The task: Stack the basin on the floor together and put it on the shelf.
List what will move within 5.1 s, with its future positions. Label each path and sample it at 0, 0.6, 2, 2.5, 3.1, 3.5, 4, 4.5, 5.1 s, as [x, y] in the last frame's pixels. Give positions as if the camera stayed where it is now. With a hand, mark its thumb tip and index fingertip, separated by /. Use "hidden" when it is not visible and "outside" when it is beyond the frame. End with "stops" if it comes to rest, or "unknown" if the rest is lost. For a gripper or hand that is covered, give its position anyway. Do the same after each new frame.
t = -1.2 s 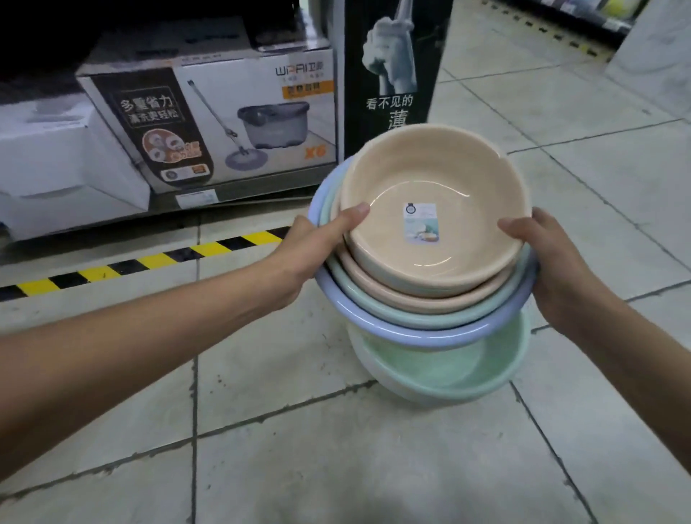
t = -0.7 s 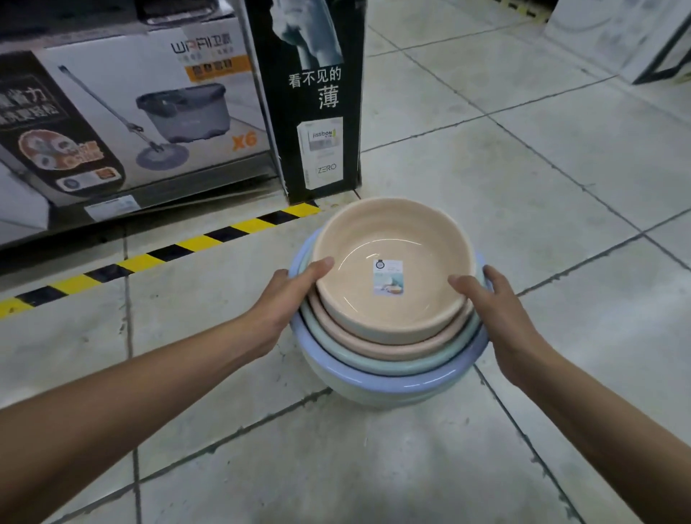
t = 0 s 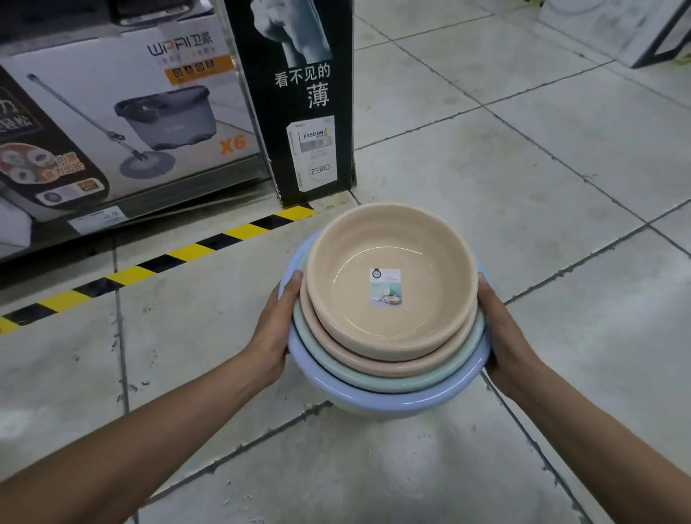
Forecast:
nested stack of beige, pink, teal and blue basins: [389, 303] outside outside outside outside outside hidden hidden hidden
left hand: [304, 271]/[318, 278] outside outside outside outside outside unknown
right hand: [471, 274]/[446, 279] [94, 90]/[137, 116] outside outside outside outside unknown

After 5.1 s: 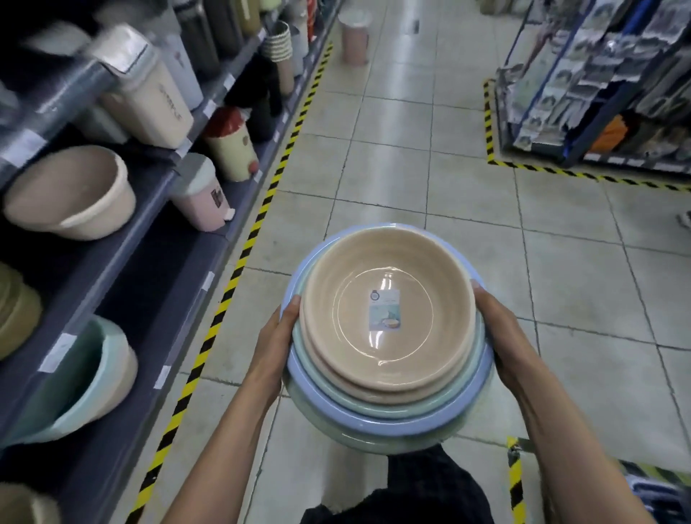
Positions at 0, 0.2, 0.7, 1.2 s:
nested stack of beige, pink, teal and blue basins: [387, 322] [343, 255] [221, 212] [183, 217]
large green basin: [383, 362] [349, 282] [236, 220] [189, 221]
left hand: [299, 297]/[313, 303] [260, 251]/[269, 256] [155, 242]/[166, 245] [133, 237]/[144, 247]
right hand: [468, 282]/[449, 291] [397, 201]/[387, 215] [234, 154]/[237, 172] [197, 179]/[201, 189]

